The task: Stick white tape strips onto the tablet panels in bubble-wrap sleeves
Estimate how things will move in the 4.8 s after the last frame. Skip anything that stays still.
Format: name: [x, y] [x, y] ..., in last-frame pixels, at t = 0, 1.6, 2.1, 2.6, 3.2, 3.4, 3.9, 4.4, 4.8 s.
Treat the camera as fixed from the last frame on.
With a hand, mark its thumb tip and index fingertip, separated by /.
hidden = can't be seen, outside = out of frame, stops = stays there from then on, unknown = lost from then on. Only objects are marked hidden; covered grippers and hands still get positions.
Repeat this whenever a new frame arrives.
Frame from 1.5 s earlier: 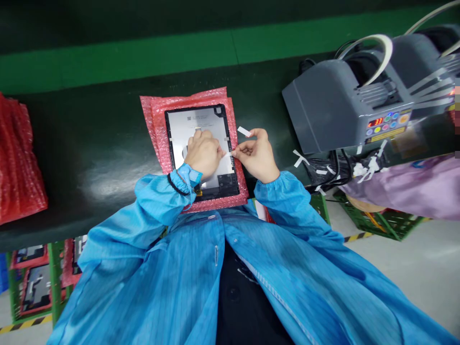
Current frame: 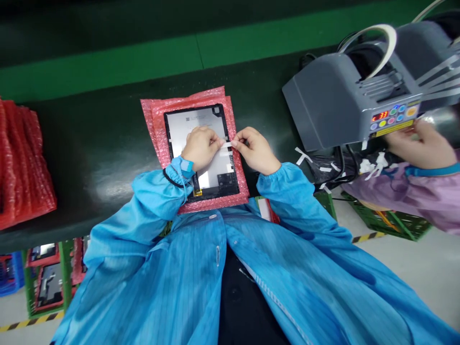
tablet panel on red bubble-wrap sleeve: [201, 153] [203, 155] [191, 155] [102, 160] [96, 160] stops
white tape strip: hidden hidden hidden hidden [371, 140] [367, 142] [220, 135] [196, 140] [196, 140]
left hand: [221, 141]/[217, 148] [163, 152]/[157, 152] [144, 150]/[143, 158] [68, 156]/[63, 168] [186, 140]/[184, 142] [182, 139]/[179, 142] [190, 158]/[195, 153] [195, 166]/[197, 153] [195, 166]/[198, 153]
right hand: [228, 143]/[233, 146] [230, 140]/[234, 143] [203, 133]/[208, 129] [124, 125]/[128, 129] [366, 144]/[342, 153] [383, 134]/[357, 148] [223, 133]/[231, 140] [200, 137]/[201, 142] [195, 139]/[201, 142]

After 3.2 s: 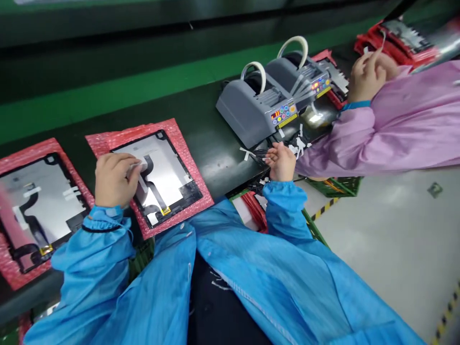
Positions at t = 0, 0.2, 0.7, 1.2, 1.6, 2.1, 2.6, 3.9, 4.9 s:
white tape strip: [281, 133] [280, 135] [169, 154] [152, 163] [152, 163] hidden hidden hidden hidden
white tape strip: hidden hidden hidden hidden hidden hidden [289, 133] [201, 133] [186, 148]
white tape strip: hidden hidden hidden hidden hidden hidden hidden [188, 160] [180, 169]
left hand: [140, 164]/[140, 167] [135, 164]/[135, 168] [150, 180]/[155, 174] [157, 186]/[158, 174] [157, 186]/[158, 174] [149, 180]/[152, 163] [149, 170]/[148, 156] [188, 159]/[182, 166] [179, 168]/[176, 174]
right hand: [278, 136]/[271, 147] [286, 128]/[278, 140] [172, 151]/[182, 156] [157, 160]/[159, 163] [153, 162]/[159, 164] [249, 136]/[249, 148] [286, 129]/[286, 139] [193, 155]/[209, 139] [186, 165]/[190, 152]

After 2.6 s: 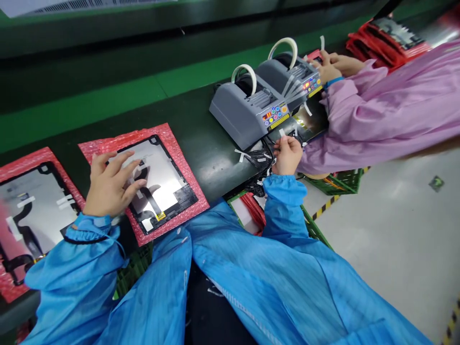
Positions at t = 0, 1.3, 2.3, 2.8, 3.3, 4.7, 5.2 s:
white tape strip: [282, 133] [191, 137] [179, 152] [180, 150] [171, 167] [167, 175] [167, 175]
white tape strip: hidden [180, 164] [175, 173] [175, 175] hidden [169, 179] [169, 179]
left hand: [143, 176]/[142, 162] [181, 163]/[176, 170] [174, 172]/[171, 178] [174, 175]/[171, 179] [170, 161]/[168, 167] [145, 168]/[142, 167] [120, 199]/[124, 194]
right hand: [280, 129]/[280, 139] [185, 159]/[201, 142] [181, 169]/[184, 156] [179, 171]/[186, 154] [171, 162]/[179, 169] [178, 162]/[186, 156] [172, 158]/[179, 154]

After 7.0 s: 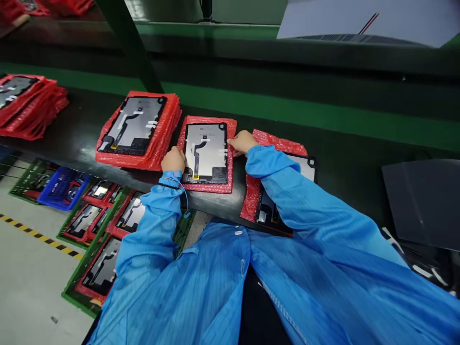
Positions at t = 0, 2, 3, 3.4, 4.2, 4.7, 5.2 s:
tablet panel on red bubble-wrap sleeve: [206, 152] [202, 150] [198, 146] stops
white tape strip: hidden hidden outside [328, 183] [286, 171] hidden hidden
left hand: [178, 152]/[179, 155] [174, 158]/[177, 158] [291, 171]/[288, 170] [278, 184]/[282, 179] [278, 194]/[285, 181] [280, 185]/[283, 173] [294, 174]/[291, 166]
right hand: [222, 141]/[225, 138] [218, 140]/[218, 142] outside [336, 185]/[337, 192] [288, 171]/[288, 174] [423, 219]/[413, 235] outside

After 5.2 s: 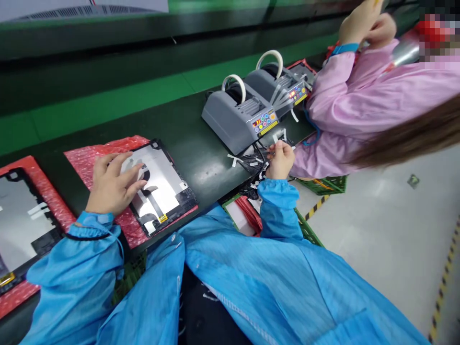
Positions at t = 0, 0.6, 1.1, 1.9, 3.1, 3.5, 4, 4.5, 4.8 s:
white tape strip: [276, 139] [280, 133] [130, 179] [142, 168] [122, 181] [136, 179] [147, 178] [144, 181] [84, 207]
white tape strip: hidden [263, 140] [170, 182] [167, 178] hidden hidden hidden hidden [158, 184]
left hand: [144, 175]/[144, 166] [165, 174]/[165, 166] [187, 171]/[181, 174] [175, 174]/[173, 180] [169, 163]/[166, 166] [168, 168]/[168, 171] [170, 172]/[170, 176] [173, 172]/[168, 172] [132, 182]/[125, 180]
right hand: [278, 134]/[275, 144] [268, 134]/[279, 140] [185, 171]/[201, 153] [180, 173]/[189, 157] [171, 164]/[181, 164] [174, 164]/[182, 164] [181, 169]/[181, 170] [177, 172]/[186, 173] [180, 174]/[185, 175]

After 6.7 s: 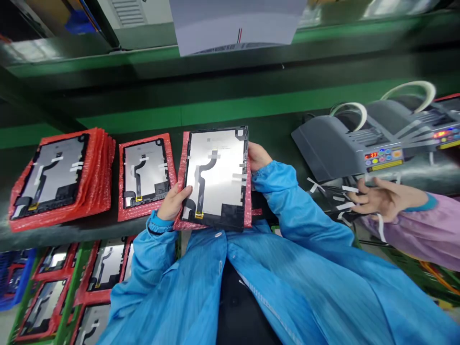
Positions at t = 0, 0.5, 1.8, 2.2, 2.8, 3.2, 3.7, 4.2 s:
tablet panel: [215, 177] [221, 173] [151, 173] [151, 173] [146, 170] stops
red bubble-wrap sleeve: [213, 181] [222, 180] [152, 177] [152, 177] [145, 174] stops
white tape strip: hidden hidden hidden hidden [373, 176] [315, 166] [231, 163] [230, 163]
left hand: [195, 187]/[194, 185] [202, 183]/[199, 183] [124, 192]/[127, 197] [121, 200]/[119, 196] [228, 165]/[230, 167] [227, 177]/[229, 173] [231, 187]/[231, 172] [230, 187]/[232, 172]
right hand: [234, 135]/[233, 141] [257, 140]/[256, 152] [164, 153]/[165, 148] [166, 147]/[172, 144] [367, 172]/[362, 183] [317, 166]/[319, 173] [232, 162]/[233, 166] [233, 162]/[233, 166]

